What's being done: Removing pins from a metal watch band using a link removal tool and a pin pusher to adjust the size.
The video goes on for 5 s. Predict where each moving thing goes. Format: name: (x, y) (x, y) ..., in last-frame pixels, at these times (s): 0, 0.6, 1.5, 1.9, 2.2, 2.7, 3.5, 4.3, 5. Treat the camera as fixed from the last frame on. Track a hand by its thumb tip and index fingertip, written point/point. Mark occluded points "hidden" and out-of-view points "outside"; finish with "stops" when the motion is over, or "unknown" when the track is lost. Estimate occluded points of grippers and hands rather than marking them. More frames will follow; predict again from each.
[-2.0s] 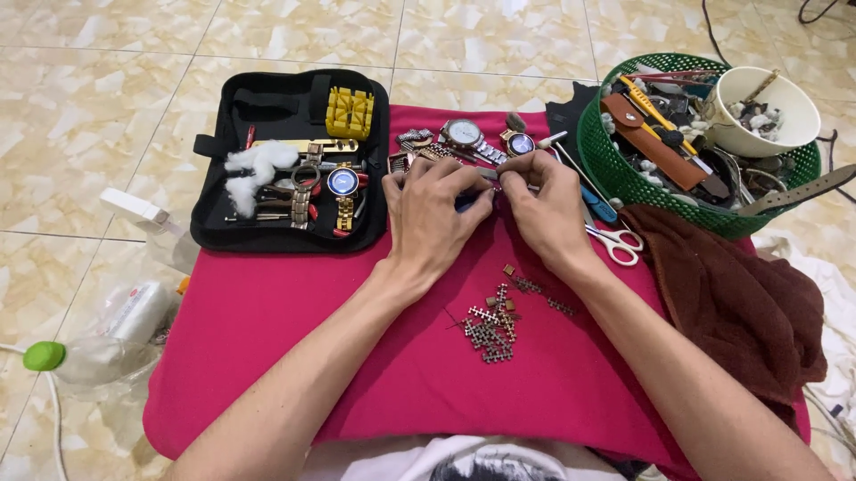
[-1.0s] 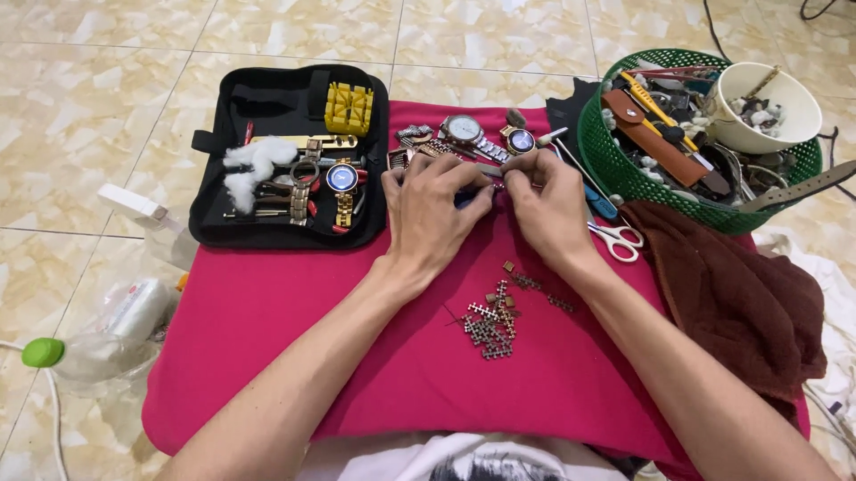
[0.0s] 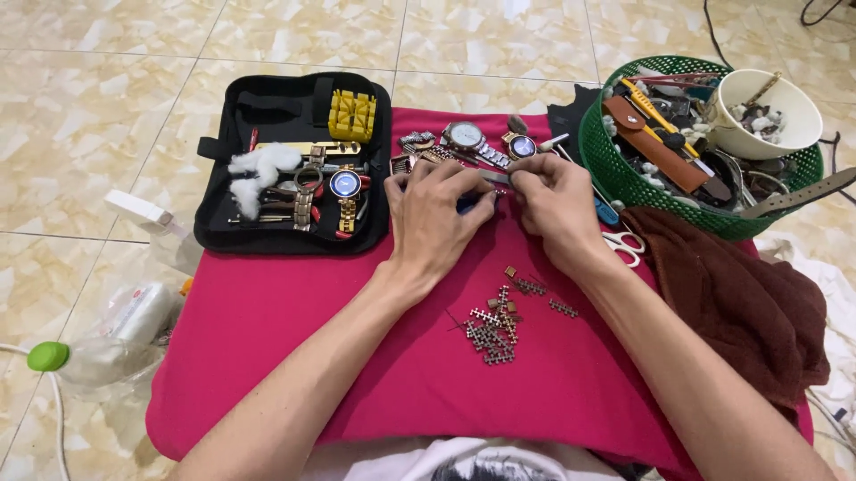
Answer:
rose-gold watch with metal link band: (419, 158) (420, 157) (420, 156) (419, 157) (418, 157) (419, 157) (423, 155) (436, 153) (434, 153)
left hand: (499, 196)/(487, 194) (498, 196)/(487, 196) (495, 196)/(489, 194) (496, 194)/(488, 194) (494, 195)/(488, 195) (493, 194)/(488, 193) (490, 193)/(492, 189) (455, 178)/(457, 178) (460, 193)/(456, 184)
right hand: (518, 177)/(507, 168) (509, 183)/(501, 176) (510, 184)/(501, 176) (512, 187)/(502, 179) (510, 186)/(503, 178) (522, 185)/(513, 176) (489, 222)/(486, 176) (513, 177)/(507, 159) (501, 186)/(496, 172)

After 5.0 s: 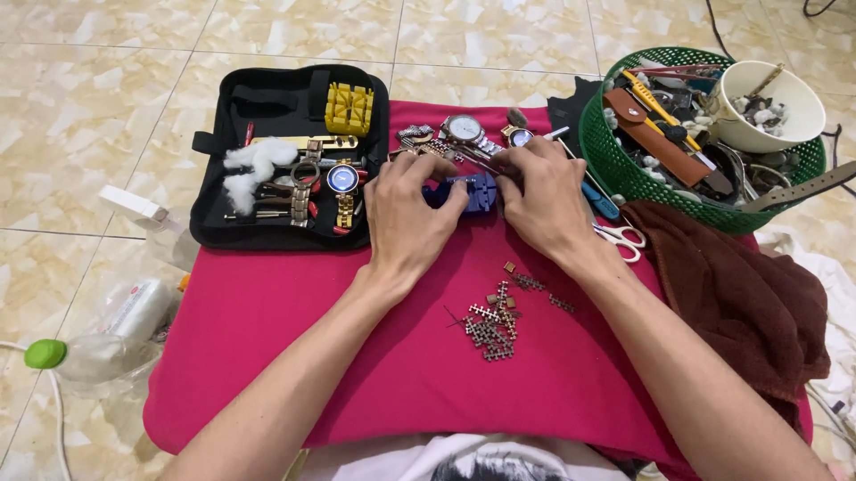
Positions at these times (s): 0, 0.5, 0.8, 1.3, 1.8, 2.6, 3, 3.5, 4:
blue link removal tool: (473, 194) (473, 194) (473, 194) (473, 194) (473, 194) (473, 194) (473, 194) (473, 194) (477, 218)
metal tweezers: (487, 162) (492, 163) (498, 158) (505, 189) (497, 198) (506, 187) (508, 187) (510, 187) (522, 180)
left hand: (459, 189)/(455, 179) (461, 187)/(452, 185) (460, 187)/(451, 185) (453, 180)/(451, 182) (455, 198)/(447, 183) (458, 199)/(447, 192) (453, 188)/(446, 185) (453, 188)/(441, 175) (490, 239)/(471, 207)
right hand: (500, 181)/(495, 167) (508, 170)/(494, 157) (514, 167)/(502, 154) (524, 201)/(519, 193) (514, 211)/(518, 206) (514, 197)/(522, 196) (522, 198)/(527, 198) (524, 200)/(528, 196) (537, 197)/(539, 190)

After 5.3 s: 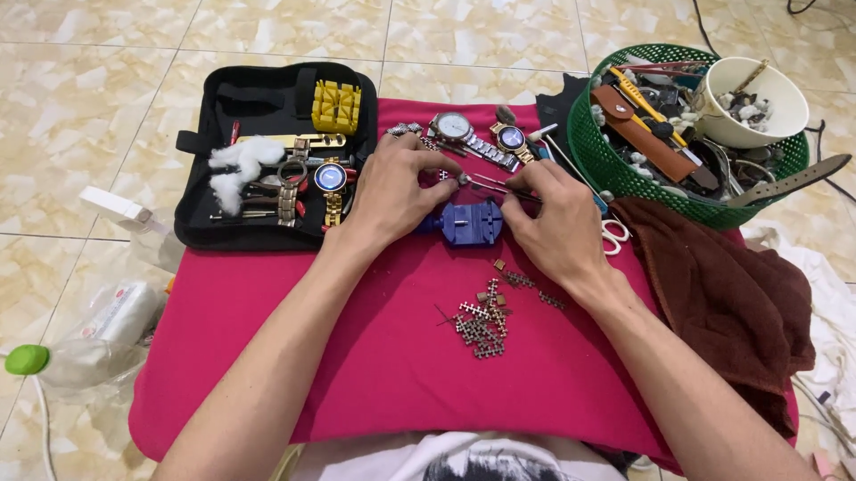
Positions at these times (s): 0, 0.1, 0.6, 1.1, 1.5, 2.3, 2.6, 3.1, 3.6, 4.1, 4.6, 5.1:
left hand: (450, 183)/(458, 173) (450, 183)/(458, 172) (448, 185)/(456, 173) (446, 180)/(451, 175) (448, 181)/(451, 175) (449, 188)/(444, 185) (450, 189)/(447, 186) (452, 187)/(446, 186) (453, 188)/(453, 175) (455, 192)/(461, 178) (448, 176)/(454, 170) (449, 176)/(451, 172)

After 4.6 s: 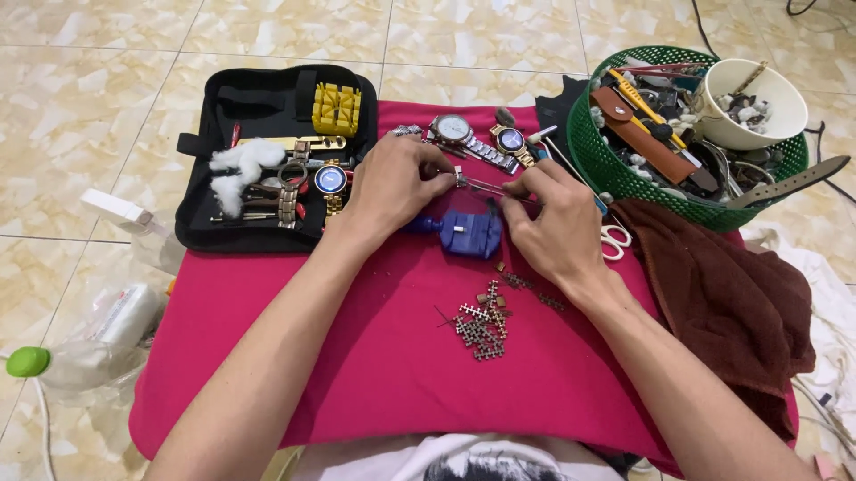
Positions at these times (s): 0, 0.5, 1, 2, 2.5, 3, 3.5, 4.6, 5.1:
metal tweezers: (498, 191) (499, 198) (497, 189) (503, 188) (493, 181) (498, 196) (491, 172) (506, 176) (500, 182)
right hand: (506, 199)/(508, 192) (513, 204)/(516, 202) (508, 200)/(512, 193) (516, 198)/(518, 192) (502, 194)/(504, 186) (504, 203)/(507, 199) (503, 184)/(503, 177) (521, 187)/(520, 182) (508, 192)/(510, 185)

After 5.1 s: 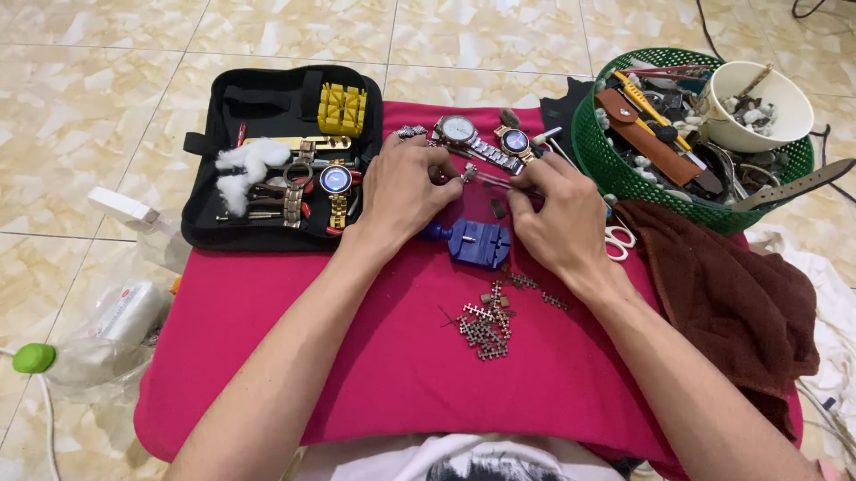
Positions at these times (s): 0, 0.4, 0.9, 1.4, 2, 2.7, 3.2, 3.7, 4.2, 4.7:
rose-gold watch with metal link band: (460, 175) (461, 173) (461, 174) (459, 175) (459, 174) (458, 174) (464, 172) (445, 163) (428, 154) (425, 156)
left hand: (457, 181)/(454, 180) (460, 182)/(454, 180) (462, 187)/(465, 178) (460, 188)/(465, 179) (461, 182)/(457, 177) (460, 181)/(456, 178) (460, 181)/(451, 178) (449, 162)/(447, 165) (417, 141)/(418, 142) (401, 135)/(404, 137)

